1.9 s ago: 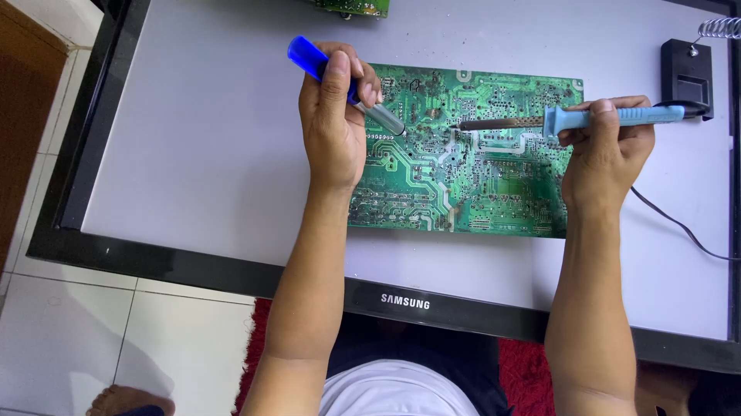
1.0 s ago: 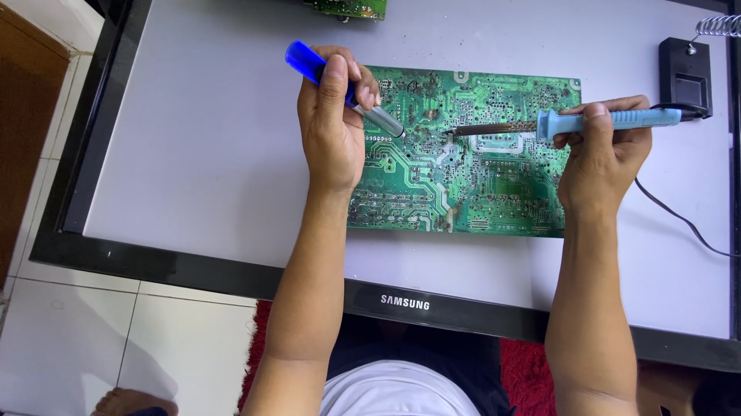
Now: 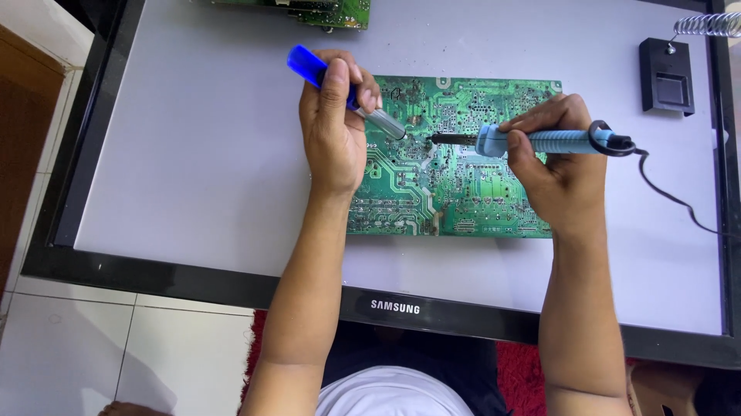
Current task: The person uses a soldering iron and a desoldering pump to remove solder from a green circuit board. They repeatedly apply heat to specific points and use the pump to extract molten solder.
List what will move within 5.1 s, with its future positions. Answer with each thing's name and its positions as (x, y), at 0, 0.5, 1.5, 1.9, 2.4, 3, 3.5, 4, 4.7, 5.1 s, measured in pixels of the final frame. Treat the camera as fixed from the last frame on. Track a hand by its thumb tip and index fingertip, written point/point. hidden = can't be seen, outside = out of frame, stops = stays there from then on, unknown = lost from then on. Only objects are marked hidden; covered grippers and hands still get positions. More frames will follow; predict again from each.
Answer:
blue and silver desoldering pump: (346, 95) (348, 92) (364, 92) (360, 93) (356, 92) (399, 89) (399, 95) (315, 107) (322, 98) (306, 95)
light blue soldering iron: (509, 141) (531, 126) (523, 133) (526, 128) (528, 125) (543, 127) (567, 121) (545, 124) (539, 122) (532, 122)
left hand: (338, 67)/(353, 81) (341, 66)/(361, 71) (362, 65)/(377, 72) (358, 68)/(374, 74) (355, 68)/(376, 73) (406, 66)/(426, 71) (419, 84)/(433, 79) (249, 75)/(335, 113) (323, 79)/(350, 83) (298, 73)/(321, 81)
right hand: (512, 131)/(526, 130) (548, 105)/(565, 113) (534, 118)/(554, 120) (536, 104)/(553, 121) (546, 101)/(558, 120) (567, 105)/(577, 119) (601, 93)/(603, 112) (575, 97)/(579, 114) (569, 94)/(572, 111) (556, 94)/(564, 111)

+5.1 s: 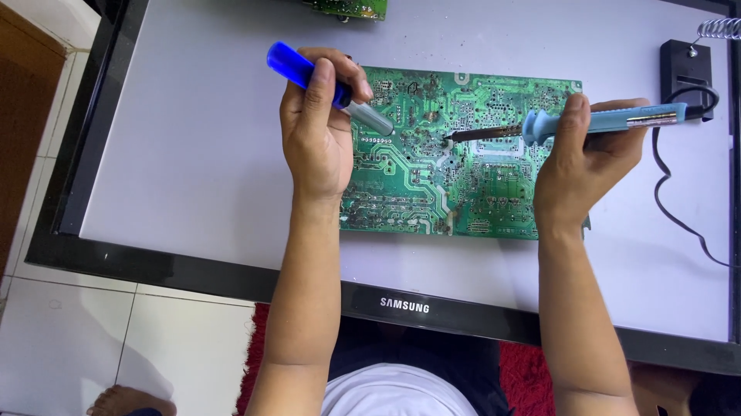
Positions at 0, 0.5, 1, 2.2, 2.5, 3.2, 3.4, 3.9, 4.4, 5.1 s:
blue and silver desoldering pump: (331, 90) (331, 108) (337, 108) (365, 139) (346, 110) (407, 76) (412, 79) (432, 83) (383, 75) (353, 92)
light blue soldering iron: (557, 125) (558, 119) (561, 117) (550, 134) (559, 130) (562, 128) (580, 130) (597, 131) (576, 131) (555, 137)
left hand: (324, 67)/(347, 76) (296, 68)/(331, 96) (284, 63)/(343, 84) (373, 133)/(397, 132) (344, 103)/(371, 123) (406, 61)/(426, 67) (412, 63)/(432, 69) (450, 83)/(461, 73) (407, 66)/(411, 57) (326, 58)/(368, 120)
right hand: (584, 97)/(592, 116) (582, 89)/(588, 107) (590, 88)/(592, 106) (566, 111)/(572, 127) (590, 106)/(590, 127) (596, 105)/(590, 120) (621, 107)/(615, 122) (643, 108)/(638, 124) (619, 107)/(612, 125) (573, 120)/(571, 124)

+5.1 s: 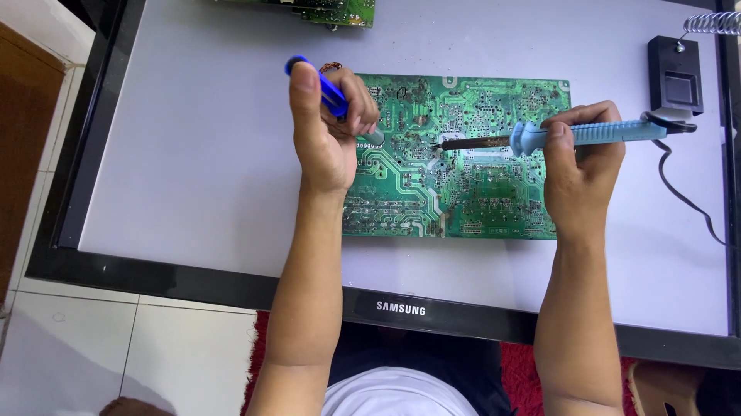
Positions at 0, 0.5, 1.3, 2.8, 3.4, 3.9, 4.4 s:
blue and silver desoldering pump: (336, 102) (343, 86) (333, 87) (333, 88) (330, 88) (327, 88) (321, 89)
light blue soldering iron: (542, 138) (555, 130) (546, 134) (546, 131) (548, 129) (544, 129) (551, 130)
left hand: (307, 70)/(353, 127) (353, 70)/(368, 92) (337, 68)/(351, 92) (334, 67)/(348, 92) (330, 65)/(345, 91) (324, 65)/(340, 91) (312, 64)/(331, 92)
right hand: (559, 121)/(557, 124) (586, 111)/(580, 127) (575, 114)/(565, 127) (571, 111)/(563, 126) (573, 110)/(566, 123) (571, 109)/(566, 124) (577, 109)/(572, 124)

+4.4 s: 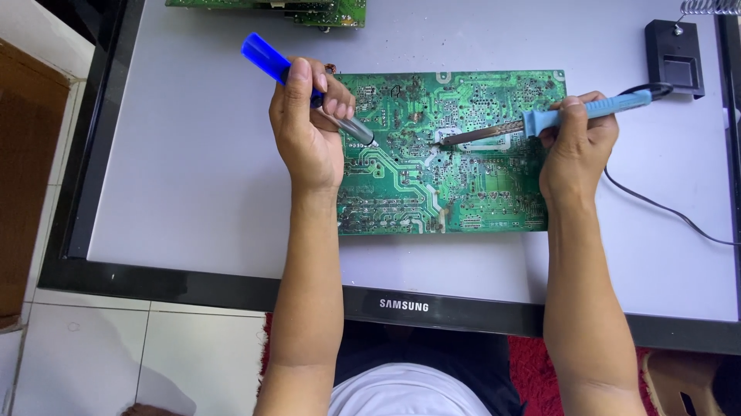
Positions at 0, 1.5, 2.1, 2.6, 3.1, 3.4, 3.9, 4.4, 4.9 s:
blue and silver desoldering pump: (310, 91) (311, 92) (309, 92) (307, 92) (306, 93) (307, 93) (309, 94) (305, 98) (301, 109)
left hand: (300, 68)/(321, 94) (304, 69)/(324, 93) (300, 69)/(323, 92) (299, 68)/(321, 92) (298, 69)/(321, 92) (299, 66)/(320, 92) (293, 69)/(321, 92) (283, 73)/(310, 97) (257, 81)/(311, 116)

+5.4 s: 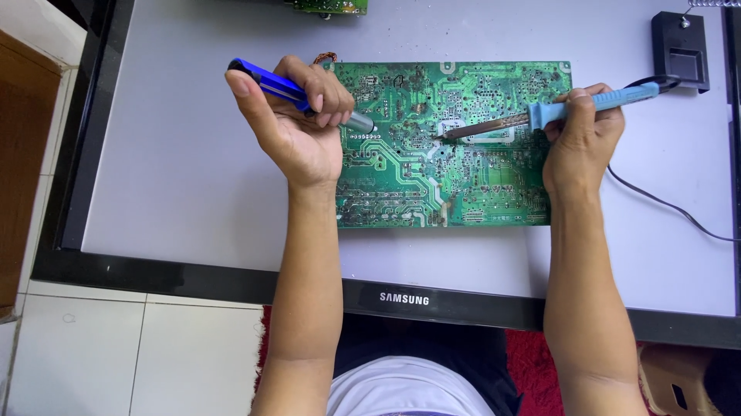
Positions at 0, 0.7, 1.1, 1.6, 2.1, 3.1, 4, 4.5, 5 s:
right hand: (577, 91)/(577, 106) (571, 91)/(566, 108) (572, 91)/(568, 108) (574, 90)/(571, 107) (571, 85)/(567, 104) (573, 88)/(565, 105) stops

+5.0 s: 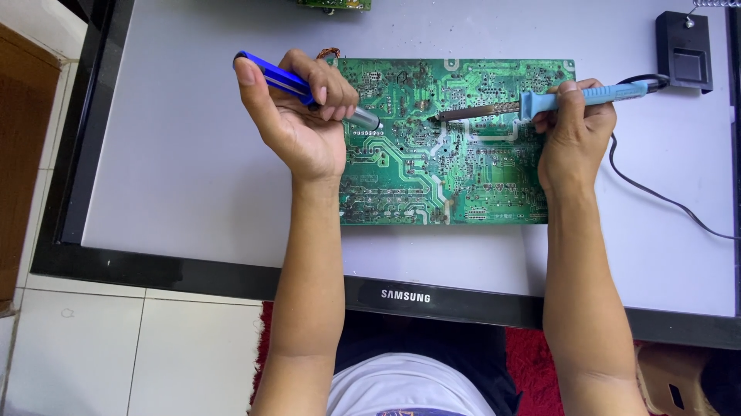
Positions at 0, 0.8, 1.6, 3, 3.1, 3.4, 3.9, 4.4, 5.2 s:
light blue soldering iron: (541, 103) (544, 103) (550, 95) (531, 97) stops
right hand: (569, 81)/(565, 99) (573, 82)/(567, 99) (576, 88)/(558, 90) (546, 67)/(554, 96) (546, 65)/(554, 95) (545, 66)/(552, 96) (541, 69)/(549, 98) stops

